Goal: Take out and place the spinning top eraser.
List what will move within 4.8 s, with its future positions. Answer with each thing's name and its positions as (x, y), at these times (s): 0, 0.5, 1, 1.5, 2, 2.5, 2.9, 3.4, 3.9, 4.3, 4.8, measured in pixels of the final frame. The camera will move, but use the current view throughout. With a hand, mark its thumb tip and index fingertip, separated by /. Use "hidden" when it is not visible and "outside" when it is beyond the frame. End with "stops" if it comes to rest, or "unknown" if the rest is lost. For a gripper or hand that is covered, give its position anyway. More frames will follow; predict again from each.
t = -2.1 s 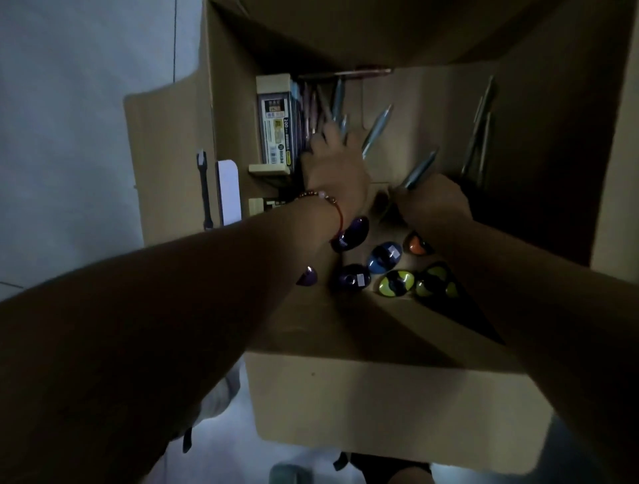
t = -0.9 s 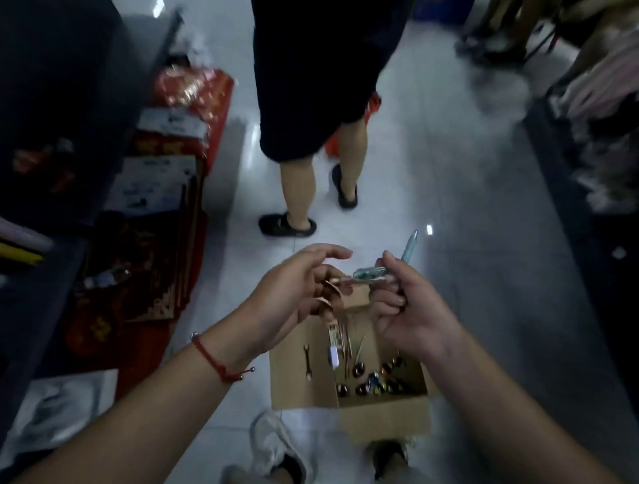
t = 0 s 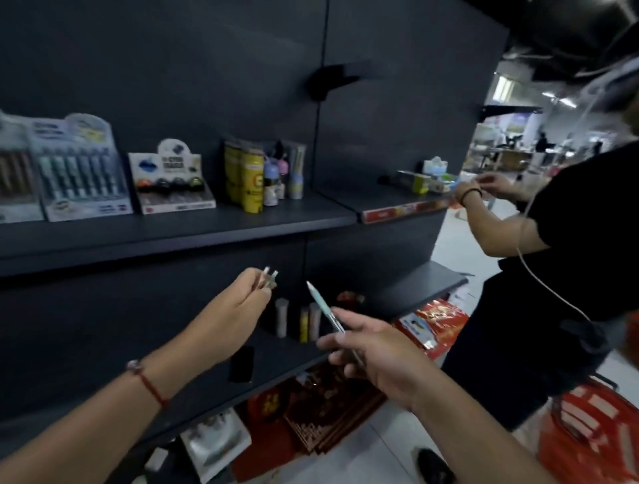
teal mechanical pencil: (330, 316) (123, 204) (89, 184) (3, 152) outside outside outside outside outside outside outside
teal mechanical pencil: (270, 279) (27, 197) (15, 191) outside outside outside outside outside outside outside outside
pink mechanical pencil: (262, 278) (55, 206) (37, 200) outside outside outside outside outside outside outside outside
left hand: (268, 283)/(270, 296) (73, 213)/(85, 205) (47, 202)/(61, 188) outside outside outside outside outside outside outside outside
right hand: (338, 339)/(328, 309) (115, 191)/(115, 204) (92, 162)/(83, 166) (13, 129)/(5, 123) outside outside outside outside outside outside outside

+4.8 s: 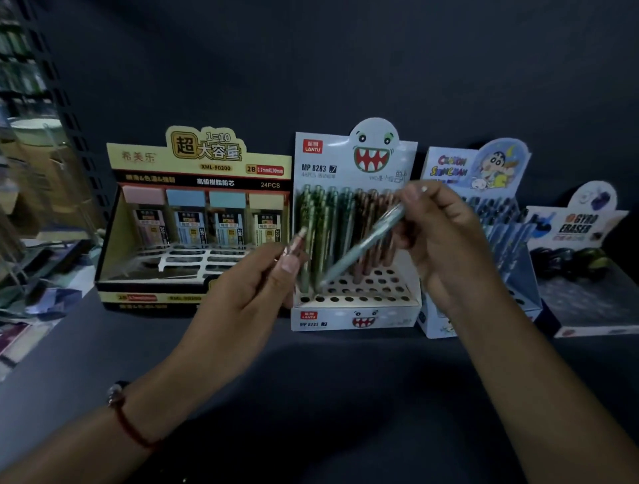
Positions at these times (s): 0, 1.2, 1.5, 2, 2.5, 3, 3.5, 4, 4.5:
teal mechanical pencil: (365, 242) (345, 248) (346, 248) (336, 253) (336, 247) stops
pink mechanical pencil: (292, 250) (339, 335) (339, 327) (335, 317) (325, 300) (326, 271) (418, 227) (399, 239) (391, 238)
left hand: (293, 260)/(307, 273) (347, 345)/(358, 329) (347, 339)/(357, 322) (341, 330)/(352, 312) (330, 315)/(343, 301) (319, 284)/(336, 296) (352, 350)/(369, 315) (347, 354)/(367, 316) (344, 354)/(371, 305)
right hand: (405, 193)/(396, 199) (356, 235)/(357, 219) (355, 234)/(353, 224) (337, 233)/(338, 223) (358, 235)/(347, 226) (344, 269)/(327, 251) (445, 188)/(436, 177) (411, 205)/(410, 189) (396, 210)/(397, 190)

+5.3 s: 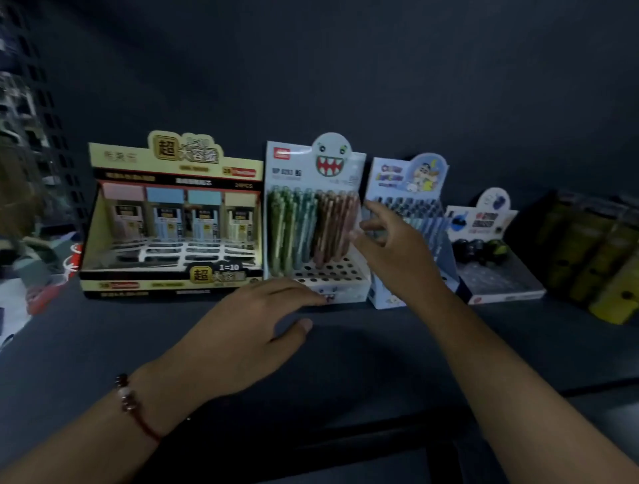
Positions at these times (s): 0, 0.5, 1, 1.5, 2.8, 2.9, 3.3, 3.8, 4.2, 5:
left hand: (317, 319)/(339, 295) outside unknown
right hand: (352, 228)/(362, 198) outside unknown

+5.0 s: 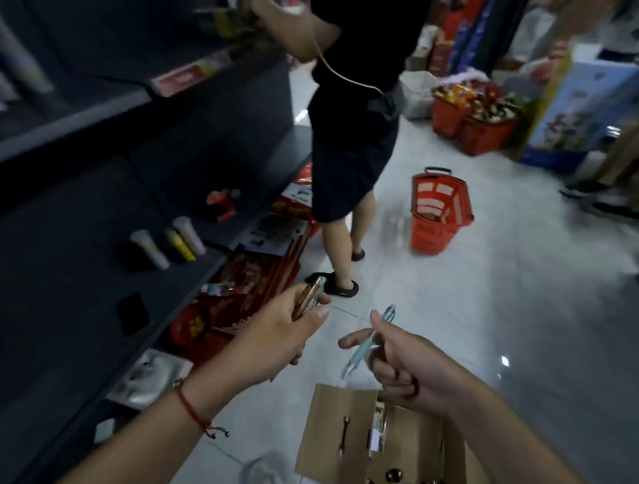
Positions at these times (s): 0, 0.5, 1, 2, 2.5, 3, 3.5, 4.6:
teal mechanical pencil: (368, 341) (27, 339) outside outside outside outside outside outside
teal mechanical pencil: (313, 296) outside outside outside outside outside outside outside
pink mechanical pencil: (305, 299) outside outside outside outside outside outside outside
left hand: (325, 306)/(331, 307) outside outside outside outside outside outside outside
right hand: (369, 311)/(342, 347) (34, 299)/outside outside outside outside outside outside outside

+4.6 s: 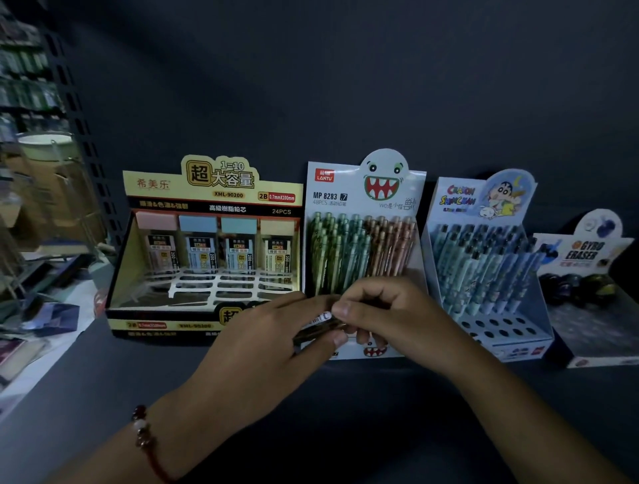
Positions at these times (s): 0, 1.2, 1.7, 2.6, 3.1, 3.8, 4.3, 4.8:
teal mechanical pencil: (321, 321) (366, 277) (347, 285) (356, 278) (356, 278) (356, 278) hidden hidden
pink mechanical pencil: (318, 333) (338, 362) (351, 358) (451, 291) (398, 281) (391, 283) hidden hidden
left hand: (345, 334)/(352, 299) (351, 366)/(353, 366) (364, 364)/(372, 346) (374, 388)/(380, 355) (376, 408)/(390, 341) (380, 413)/(402, 353) outside unknown
right hand: (334, 306)/(335, 320) (380, 254)/(371, 239) (350, 265)/(346, 250) (483, 236)/(477, 240) (411, 250)/(410, 240) (391, 260)/(400, 246) outside unknown

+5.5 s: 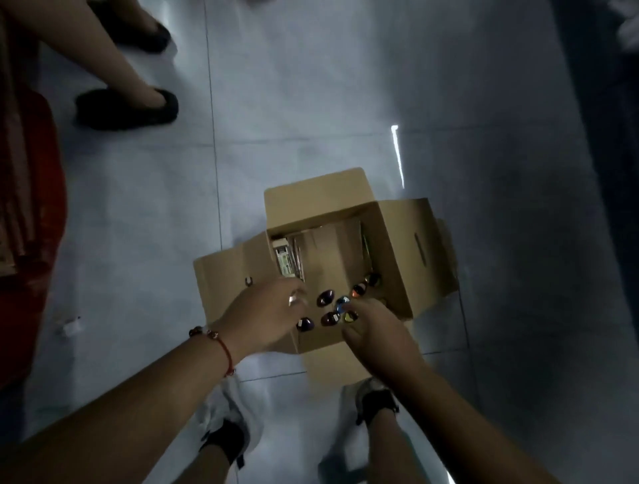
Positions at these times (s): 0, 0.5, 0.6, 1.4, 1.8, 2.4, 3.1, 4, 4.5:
green mechanical pencil: (364, 245) (364, 245) (356, 241) (324, 257) (278, 254) hidden hidden hidden hidden
green mechanical pencil: hidden (364, 246) (362, 243) (333, 267) (316, 291) hidden hidden hidden hidden
pair of pink mechanical pencils: (300, 259) (300, 259) (302, 254) (312, 270) (292, 241) hidden hidden hidden hidden
left hand: (304, 297)/(311, 295) (325, 280)/(315, 268) (321, 275)/(307, 260) (318, 283)/(327, 275) (309, 263)/(305, 241) unknown
right hand: (343, 322)/(338, 302) (355, 266)/(361, 264) (354, 264)/(356, 262) (332, 273)/(329, 272) (317, 309)/(309, 306) unknown

